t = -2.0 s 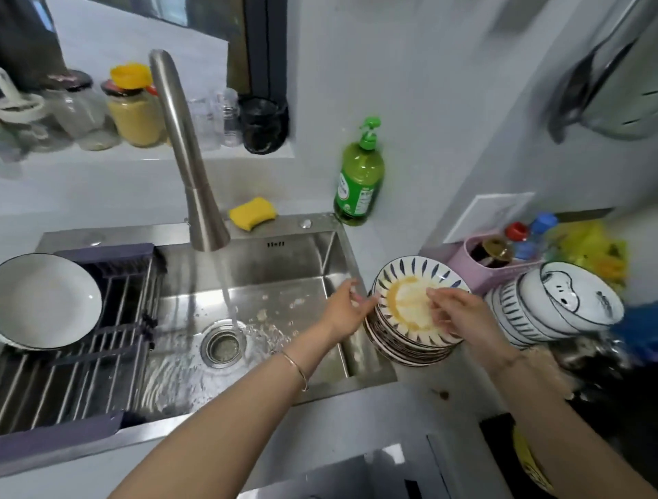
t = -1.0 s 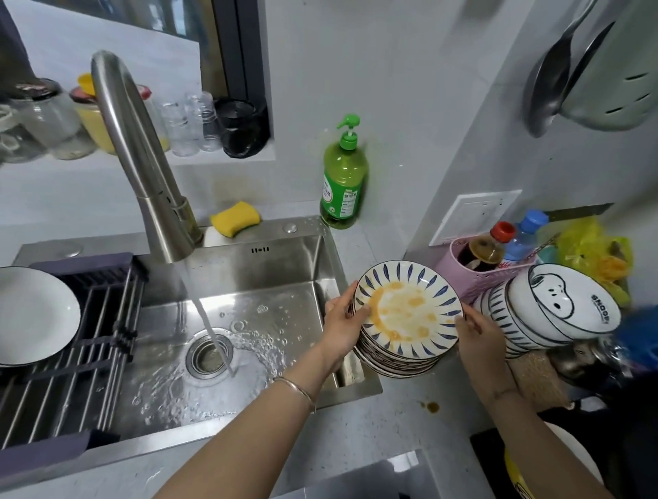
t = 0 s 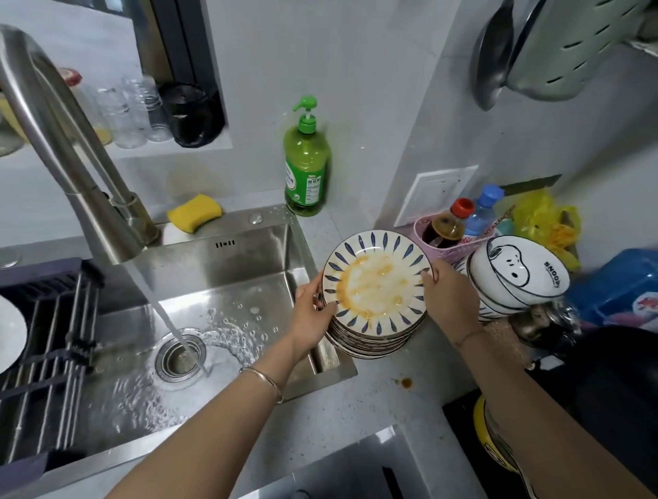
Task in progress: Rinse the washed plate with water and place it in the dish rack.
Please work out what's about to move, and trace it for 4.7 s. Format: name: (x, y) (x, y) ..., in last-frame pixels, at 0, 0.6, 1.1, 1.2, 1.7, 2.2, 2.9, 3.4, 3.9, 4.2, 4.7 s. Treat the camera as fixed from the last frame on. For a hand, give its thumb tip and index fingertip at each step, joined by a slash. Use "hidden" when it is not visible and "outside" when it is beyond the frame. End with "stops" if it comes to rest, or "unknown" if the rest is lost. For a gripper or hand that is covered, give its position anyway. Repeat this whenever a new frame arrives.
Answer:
blue-petal patterned plate: (377, 283) (304, 271) (159, 319) (152, 323) (182, 325) (170, 323) (172, 321) (181, 351) (170, 357) (183, 340) (177, 336)
left hand: (338, 302)/(329, 266) (253, 269)/(256, 257) (94, 325)/(123, 316) (87, 329)/(119, 321) (130, 333)/(161, 332) (113, 323)/(136, 315) (133, 310)/(165, 318) (151, 331)/(150, 339) (143, 340)/(136, 348) (152, 322)/(152, 331) (135, 313)/(161, 317)
right hand: (427, 269)/(431, 279) (352, 257)/(358, 268) (210, 294)/(197, 304) (202, 299)/(194, 310) (221, 303)/(210, 311) (216, 322)/(209, 315) (179, 328)/(176, 336) (211, 320)/(207, 319) (205, 328)/(196, 321) (219, 300)/(210, 304) (208, 305)/(203, 302)

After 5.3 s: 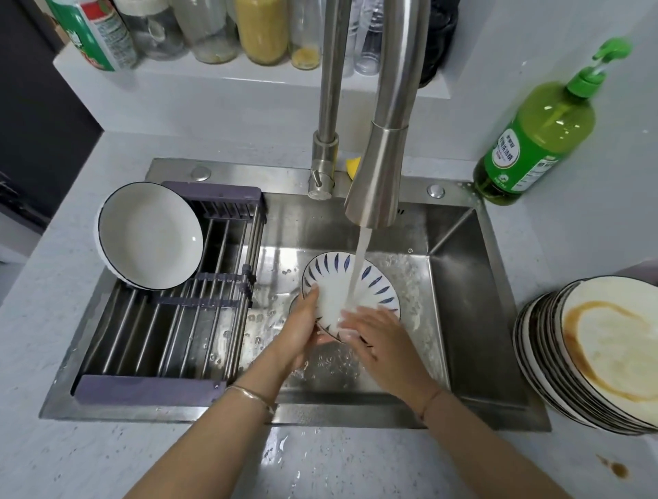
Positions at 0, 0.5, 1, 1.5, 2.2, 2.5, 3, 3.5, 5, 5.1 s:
blue-petal patterned plate: (351, 293) (354, 301) (353, 304) (355, 288) (342, 304) (333, 299) (351, 310) (277, 269) (195, 246) (198, 248)
white dark-rimmed deep dish: (149, 236) (149, 236) (149, 236) (149, 236) (149, 236) (149, 236) (149, 236) (149, 236) (134, 239) (137, 241)
left hand: (317, 285)/(340, 293) (306, 285)/(331, 295) (306, 273)/(322, 276) (308, 276)/(327, 295) (309, 280)/(308, 288) (306, 279)/(294, 278) (315, 292)/(321, 298) (192, 242)/(197, 244) (130, 231)/(108, 193) (137, 234)/(112, 194)
right hand: (344, 330)/(336, 321) (397, 277)/(380, 292) (393, 310)/(377, 316) (360, 335)/(354, 321) (382, 290)/(363, 287) (381, 299)/(363, 292) (389, 294)/(373, 292) (257, 233)/(253, 239) (112, 190)/(115, 190) (114, 195)/(122, 194)

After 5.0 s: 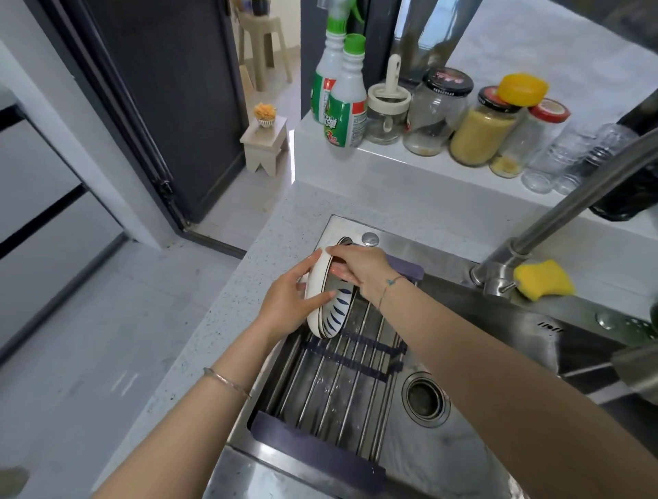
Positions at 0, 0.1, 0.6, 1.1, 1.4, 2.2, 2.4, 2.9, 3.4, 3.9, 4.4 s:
blue-petal patterned plate: (337, 298) (339, 300) (333, 292) (333, 287) (318, 283) stops
white dark-rimmed plate: outside outside outside outside outside outside outside outside (567, 452) (519, 417) (511, 435)
white dark-rimmed deep dish: (318, 291) (319, 293) (317, 290) (315, 267) (304, 289) stops
left hand: (335, 292)/(320, 250) (340, 297)/(323, 252) (340, 302)/(319, 254) (358, 311)/(339, 274) (490, 397)/(481, 377) outside outside outside (531, 403)/(523, 404) (456, 379)/(479, 393) (472, 387)/(475, 382)
right hand: (328, 251)/(331, 252) (328, 255)/(333, 255) (337, 260)/(333, 261) (412, 310)/(400, 307) (582, 435)/(541, 413) outside outside outside (633, 483)/(627, 472) (594, 424)/(577, 418) (563, 463)/(545, 452)

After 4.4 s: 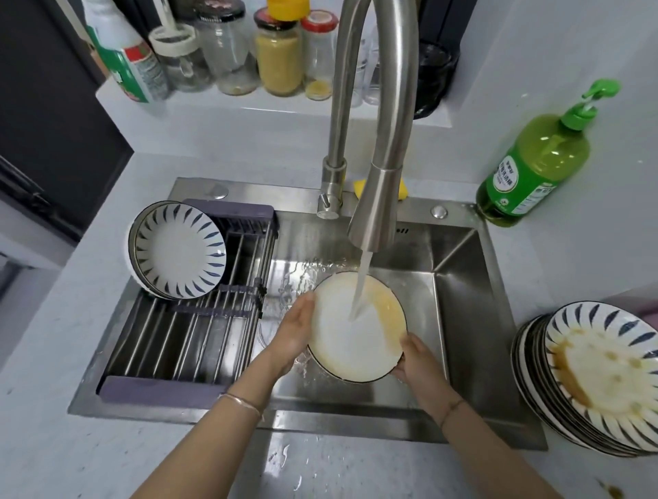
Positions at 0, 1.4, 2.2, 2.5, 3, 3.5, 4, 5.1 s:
white dark-rimmed plate: (356, 326) (341, 346) (351, 320) (376, 346) (346, 325) (359, 316) (369, 320) (357, 310)
left hand: (311, 296)/(321, 293) (318, 312)/(316, 331) (324, 299)/(314, 306) (356, 337)/(340, 329) (335, 294)/(343, 314) (323, 291)/(336, 296) (328, 307)/(341, 312) (326, 275)/(341, 302)
right hand: (400, 335)/(389, 331) (381, 329)/(369, 328) (386, 291)/(377, 289) (415, 315)/(398, 317) (347, 327)/(348, 319) (399, 301)/(397, 293) (405, 307)/(398, 315) (365, 324)/(370, 329)

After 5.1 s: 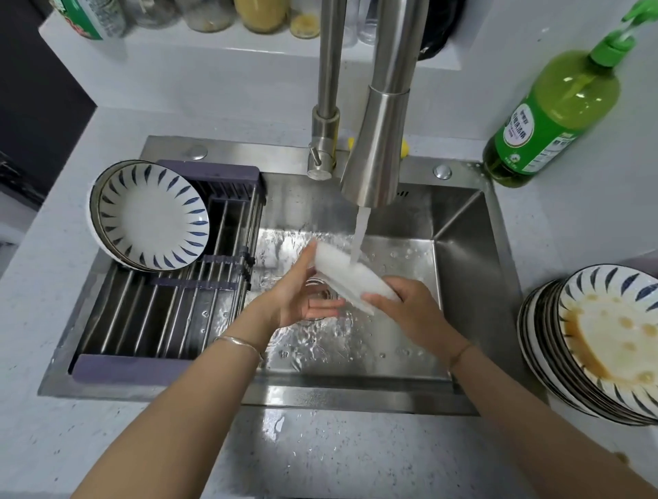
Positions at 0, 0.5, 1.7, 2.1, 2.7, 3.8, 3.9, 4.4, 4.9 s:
blue-petal patterned plate: (154, 216) (154, 216) (154, 216) (149, 218) (135, 227) (99, 215) stops
white dark-rimmed plate: (353, 279) (338, 306) (277, 241) (226, 220) (208, 230) (166, 217) stops
blue-petal patterned plate: (615, 334) (615, 334) (615, 334) (615, 334) (615, 334) (615, 334) (615, 334) (645, 342) (628, 338)
white dark-rimmed deep dish: (93, 216) (93, 216) (93, 216) (90, 214) (104, 223) (90, 215) stops
left hand: (318, 242)/(335, 271) (312, 267)/(308, 274) (198, 224)/(212, 228) (120, 219)/(84, 179) (145, 241)/(85, 187) (321, 282)/(320, 286) (373, 295)/(369, 301) (576, 318)/(556, 289) (564, 309)/(552, 273)
right hand: (362, 293)/(367, 299) (385, 285)/(366, 284) (227, 196)/(234, 199) (152, 171)/(161, 171) (100, 181)/(124, 182) (380, 307)/(375, 299) (443, 328)/(437, 320) outside outside

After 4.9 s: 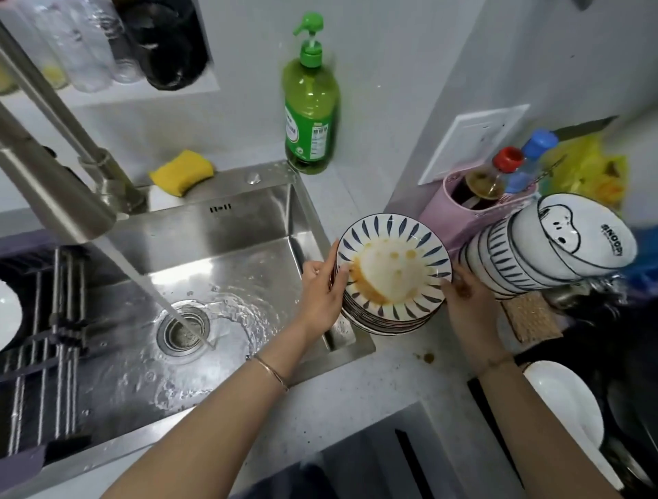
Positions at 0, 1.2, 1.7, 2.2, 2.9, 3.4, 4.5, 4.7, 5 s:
blue-petal patterned plate: (394, 266) (169, 316) (201, 310) (177, 298) (182, 308) (186, 318) (187, 316) (205, 322) (216, 327)
left hand: (345, 262)/(335, 237) (81, 323)/(108, 305) (135, 306)/(153, 304) (109, 301)/(122, 292) (131, 296)/(130, 300) (133, 306)/(163, 322) (138, 310)/(143, 313) (161, 320)/(162, 326) (172, 322)/(168, 323)
right hand: (442, 277)/(441, 260) (211, 285)/(197, 298) (231, 281)/(218, 294) (211, 274)/(197, 286) (191, 357)/(184, 335) (189, 304)/(187, 306) (211, 282)/(203, 281) (225, 284)/(217, 282) (245, 297)/(234, 295)

